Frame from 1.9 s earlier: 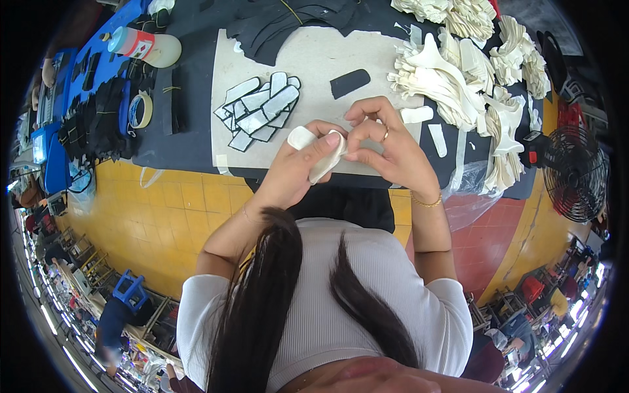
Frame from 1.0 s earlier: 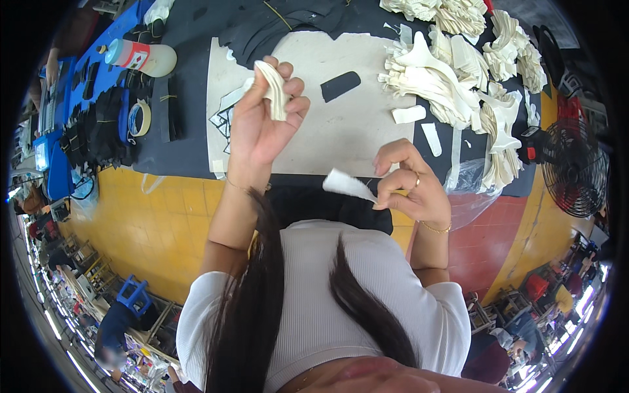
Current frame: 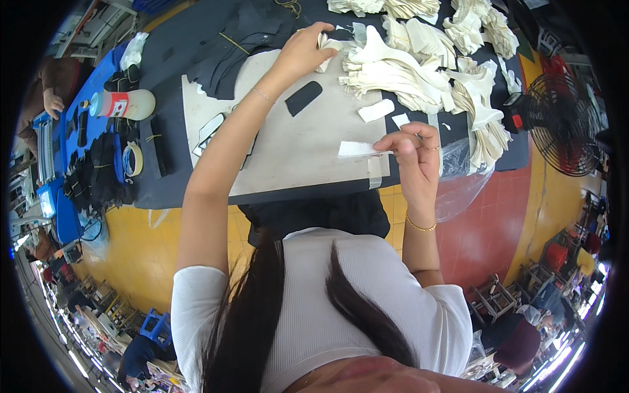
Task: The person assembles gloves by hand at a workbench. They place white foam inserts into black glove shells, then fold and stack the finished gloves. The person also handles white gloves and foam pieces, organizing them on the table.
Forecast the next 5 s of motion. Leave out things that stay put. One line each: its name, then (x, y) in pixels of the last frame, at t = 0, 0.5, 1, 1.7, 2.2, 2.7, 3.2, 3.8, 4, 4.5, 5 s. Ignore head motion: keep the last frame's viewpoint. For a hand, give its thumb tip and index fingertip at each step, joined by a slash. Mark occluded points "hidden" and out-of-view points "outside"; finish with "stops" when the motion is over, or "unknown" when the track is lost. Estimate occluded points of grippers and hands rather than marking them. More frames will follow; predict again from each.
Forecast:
single white foam strip: (358, 149) (356, 142) (326, 129) (324, 133) (324, 132) (322, 130) (326, 131) (325, 129) (324, 129) (320, 132) (320, 132)
small black rounded tab: (304, 98) (304, 97) (320, 127) stops
left hand: (336, 52)/(330, 29) (322, 139)/(317, 109) (314, 180)/(313, 156) (316, 180)/(315, 158) (321, 180)/(322, 155) (326, 167)/(316, 135) (324, 168)/(315, 137) (325, 167)/(317, 138) (329, 167)/(323, 136) (314, 174)/(307, 146) (315, 163)/(309, 145)
right hand: (391, 146)/(402, 128) (367, 141)/(377, 112) (333, 123)/(335, 125) (321, 129)/(330, 129) (320, 126)/(330, 129) (324, 125)/(330, 128) (335, 129)/(338, 116) (335, 126)/(339, 113) (342, 123)/(345, 110) (308, 169)/(307, 127) (323, 162)/(332, 120)

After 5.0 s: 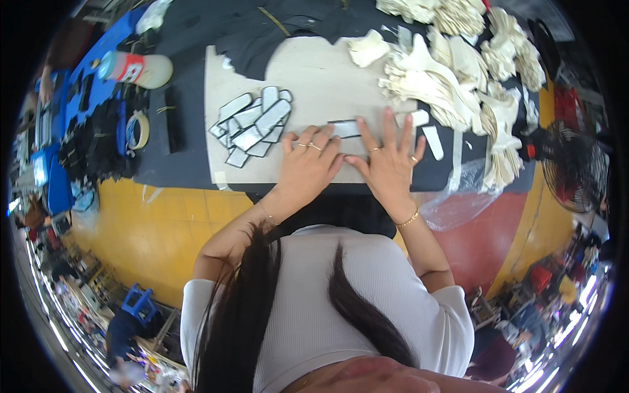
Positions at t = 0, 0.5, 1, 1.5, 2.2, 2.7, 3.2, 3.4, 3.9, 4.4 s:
stack of black tabs with white foam: (253, 125) (260, 123) (260, 126) (266, 126) (289, 127) (299, 125) (294, 129) stops
left hand: (337, 159)/(336, 141) (236, 110)/(224, 95) (238, 119)/(233, 110) (267, 138)/(232, 106) (287, 139)/(268, 107) (290, 145)/(301, 107) (295, 149)/(269, 100) (296, 147)/(272, 99) (294, 145)/(270, 94) (295, 146)/(256, 96)
right hand: (346, 160)/(363, 119) (350, 143)/(355, 130) (290, 118)/(282, 106) (293, 108)/(291, 108) (304, 130)/(284, 100) (316, 138)/(302, 109) (302, 147)/(288, 98) (312, 134)/(289, 106) (307, 135)/(292, 119) (294, 112)/(286, 107)

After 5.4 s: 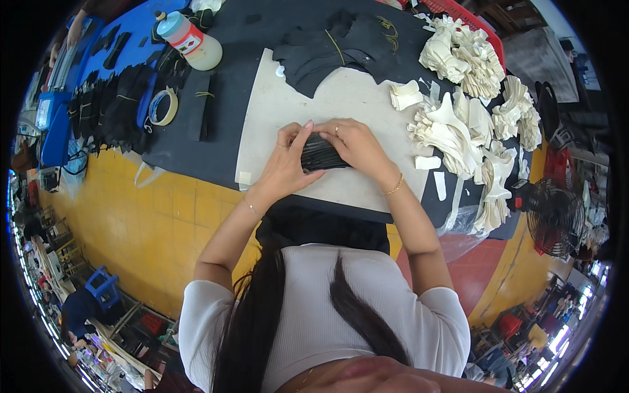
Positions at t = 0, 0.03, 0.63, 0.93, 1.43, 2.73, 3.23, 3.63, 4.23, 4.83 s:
stack of black tabs with white foam: (322, 153) (321, 155) (326, 148) (316, 145) (318, 149) (327, 144) (331, 169) (307, 147) (346, 150) (240, 94)
yellow rubber band: hidden hidden hidden hidden hidden hidden (334, 159) (329, 147) (363, 155) hidden
left hand: (324, 170)/(309, 118) (324, 170)/(308, 117) (317, 163)/(316, 121) (314, 164)/(302, 118) (321, 165)/(304, 113) (313, 131)/(330, 139) (329, 167)/(332, 158) (275, 144)/(311, 128) (347, 176)/(327, 122) (242, 98)/(227, 94)
right hand: (328, 132)/(320, 125) (326, 136)/(317, 129) (337, 154)/(349, 113) (300, 172)/(310, 126) (362, 146)/(351, 105) (416, 81)/(410, 59) (340, 188)/(335, 146) (364, 166)/(368, 159) (347, 172)/(369, 118) (361, 159)/(366, 149)

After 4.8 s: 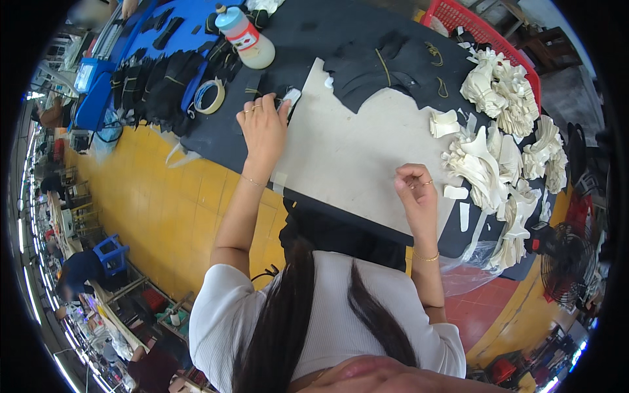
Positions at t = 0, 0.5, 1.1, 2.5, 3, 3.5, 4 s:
stack of black tabs with white foam: (287, 101) (265, 89) stops
bundle of curved black fabric pieces: (380, 71) (380, 71) (376, 62) (364, 110) (338, 152) (360, 196) (315, 124)
yellow rubber band: (383, 67) (383, 67) (383, 67) (376, 111) (376, 146) (369, 129) (363, 115)
left hand: (288, 105)/(274, 98) (271, 98)/(255, 80) (375, 77)/(367, 45) (359, 107)/(350, 89) (318, 188)/(330, 160) (320, 218)/(349, 184) (286, 156)/(324, 109)
right hand: (393, 183)/(399, 173) (393, 181)/(396, 176) (384, 68)/(386, 64) (388, 121)/(395, 116) (415, 159)/(408, 162) (367, 115)/(364, 114) (382, 121)/(377, 124)

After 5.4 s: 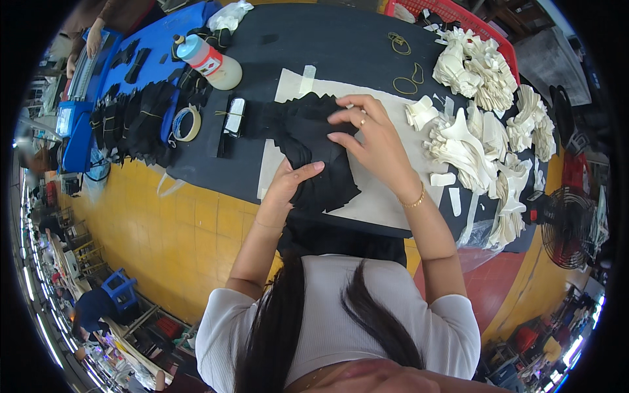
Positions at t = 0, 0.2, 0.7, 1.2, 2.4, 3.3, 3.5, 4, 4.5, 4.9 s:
bundle of curved black fabric pieces: (310, 152) (311, 155) (275, 154) (274, 152) (273, 154) (284, 154) (286, 155) (281, 155) (289, 154) (300, 156)
curved black fabric piece: hidden (318, 149) (346, 111) (346, 111) (346, 111) hidden hidden hidden hidden hidden
curved black fabric piece: hidden hidden hidden (350, 209) (389, 152) (389, 152) (389, 152) hidden hidden hidden
curved black fabric piece: hidden hidden hidden hidden (375, 146) (352, 120) (352, 120) (352, 120) (352, 120) hidden
curved black fabric piece: hidden hidden hidden hidden hidden (311, 200) (357, 238) (407, 165) (402, 163) (402, 163)
left hand: (320, 161)/(320, 137) (308, 161)/(317, 140) (282, 174)/(278, 146) (286, 173)/(280, 150) (281, 173)/(281, 151) (293, 178)/(293, 155) (294, 177)/(294, 156) (287, 176)/(285, 152) (299, 180)/(298, 154) (318, 185)/(313, 152)
right hand: (336, 136)/(336, 119) (343, 168)/(346, 160) (364, 100)/(372, 79) (380, 198)/(394, 176) (369, 143)/(371, 116) (328, 196)/(320, 182) (388, 216)/(392, 189) (419, 143)/(419, 132) (411, 140)/(411, 124) (329, 165)/(320, 139)

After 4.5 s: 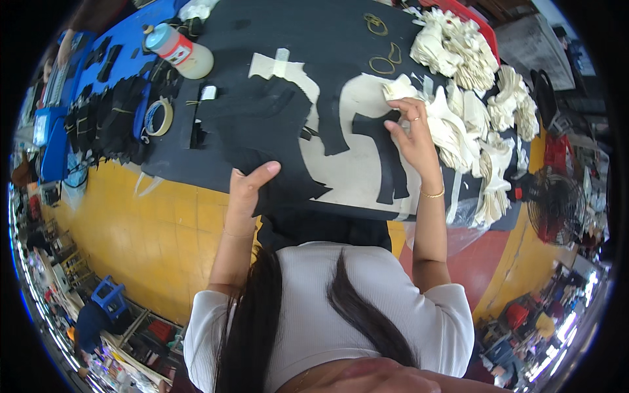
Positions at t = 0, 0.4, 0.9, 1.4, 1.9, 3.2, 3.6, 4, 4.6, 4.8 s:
bundle of curved black fabric pieces: (263, 140) (275, 141) (227, 146) (256, 142) (263, 139) (238, 142) (260, 141) (253, 125) (274, 140) (283, 142)
curved black fabric piece: hidden hidden (327, 96) (321, 76) (321, 76) hidden hidden hidden hidden hidden
curved black fabric piece: hidden hidden hidden hidden (390, 226) (377, 143) (377, 143) (377, 143) hidden hidden
curved black fabric piece: hidden hidden hidden hidden hidden hidden hidden (328, 194) (387, 184) (387, 184)
left hand: (275, 166)/(272, 139) (294, 170)/(288, 136) (244, 175)/(237, 149) (274, 168)/(268, 136) (278, 167)/(271, 138) (256, 166)/(247, 138) (282, 166)/(272, 135) (269, 160)/(268, 127) (298, 168)/(293, 133) (303, 173)/(299, 137)
right hand: (390, 119)/(390, 103) (305, 147)/(295, 120) (331, 75)/(327, 67) (285, 145)/(273, 123) (428, 216)/(420, 212) (319, 71)/(318, 55) (278, 152)/(267, 125) (430, 234)/(430, 224) (337, 133)/(335, 107) (303, 148)/(295, 119)

